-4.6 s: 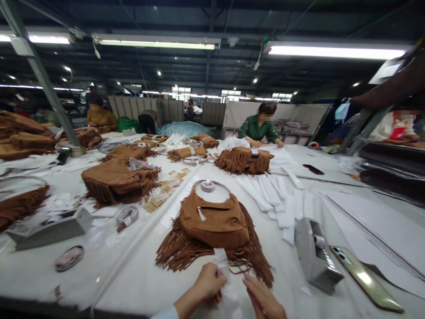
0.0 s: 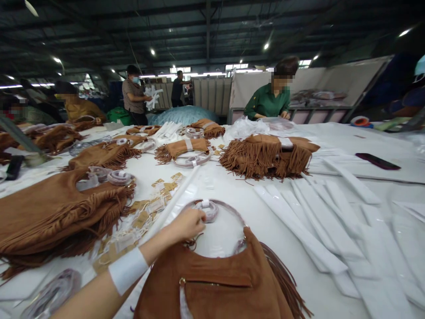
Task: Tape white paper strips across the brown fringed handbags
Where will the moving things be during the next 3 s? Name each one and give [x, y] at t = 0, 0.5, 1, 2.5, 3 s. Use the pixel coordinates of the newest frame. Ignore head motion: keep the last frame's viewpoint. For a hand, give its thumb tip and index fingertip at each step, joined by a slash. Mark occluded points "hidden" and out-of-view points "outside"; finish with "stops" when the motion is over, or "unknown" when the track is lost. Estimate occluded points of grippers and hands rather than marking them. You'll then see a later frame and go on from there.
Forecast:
translucent white paper strip: hidden [213, 253] outside outside outside
left hand: [196, 221]/[199, 216] [211, 250]/[210, 246] [213, 251]/[208, 246] [191, 249]/[190, 233] outside

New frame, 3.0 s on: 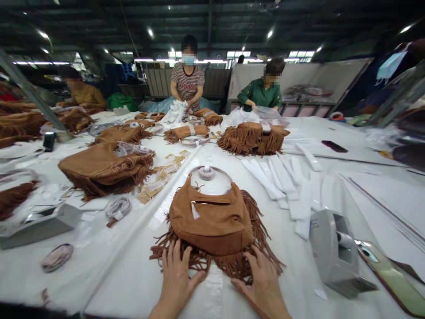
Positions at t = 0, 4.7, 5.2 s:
left hand: [198, 269]/[190, 250] [170, 278]/[173, 259] [195, 271]/[196, 261]

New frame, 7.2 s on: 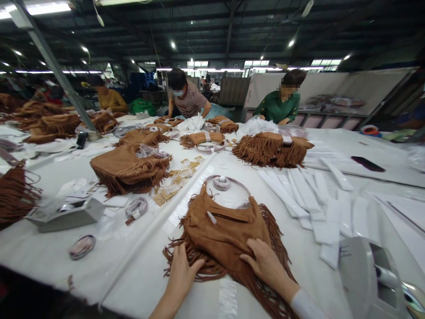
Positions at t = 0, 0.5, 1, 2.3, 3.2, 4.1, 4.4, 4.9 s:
left hand: [197, 255]/[190, 243] [195, 258]/[195, 256] [187, 254]/[186, 244] [208, 250]/[211, 254] [209, 249]/[210, 254] [213, 251]/[209, 253] [213, 250]/[213, 248] [264, 273]/[263, 266]
right hand: [243, 253]/[248, 253] [216, 258]/[216, 240] [224, 242]/[228, 242] [269, 236]/[270, 250] [273, 248]/[276, 261] [278, 259]/[277, 268] [287, 268]/[287, 280] [289, 270]/[285, 281]

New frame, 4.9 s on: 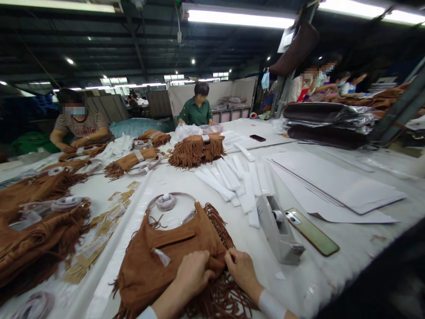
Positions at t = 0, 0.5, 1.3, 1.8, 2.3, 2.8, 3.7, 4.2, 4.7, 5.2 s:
brown fringed handbag: [169, 257] [169, 257] [171, 256] [171, 255] [172, 253] [176, 252] [172, 257] [172, 259] [175, 257] [178, 259]
left hand: [209, 273]/[208, 266] [204, 266]/[211, 268] [203, 266]/[206, 268] [205, 265]/[212, 268] [199, 269]/[210, 265] [210, 262]/[206, 257] [203, 288]/[207, 266] [172, 304]/[166, 278] [183, 305]/[176, 291] [156, 302]/[162, 301]
right hand: [228, 251]/[229, 264] [214, 244]/[219, 252] [229, 253]/[230, 260] [225, 249]/[231, 263] [216, 238]/[218, 250] [216, 299]/[217, 296] [232, 303]/[220, 290] [200, 292]/[191, 271] [198, 288]/[194, 281] [209, 275]/[206, 284]

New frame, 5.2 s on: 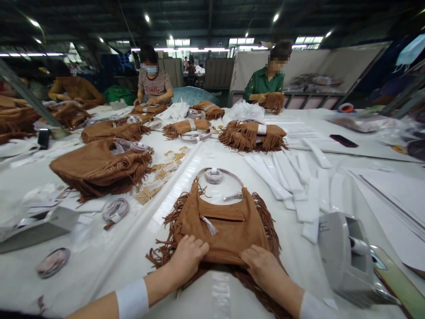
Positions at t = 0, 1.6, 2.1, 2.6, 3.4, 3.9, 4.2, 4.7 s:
left hand: [198, 253]/[202, 254] [213, 257]/[212, 254] [190, 254]/[187, 246] [204, 265]/[204, 248] [213, 259]/[210, 253] [202, 248]/[196, 246] [205, 240]/[194, 240] [193, 241]/[187, 240]
right hand: [249, 260]/[244, 265] [233, 257]/[224, 255] unknown

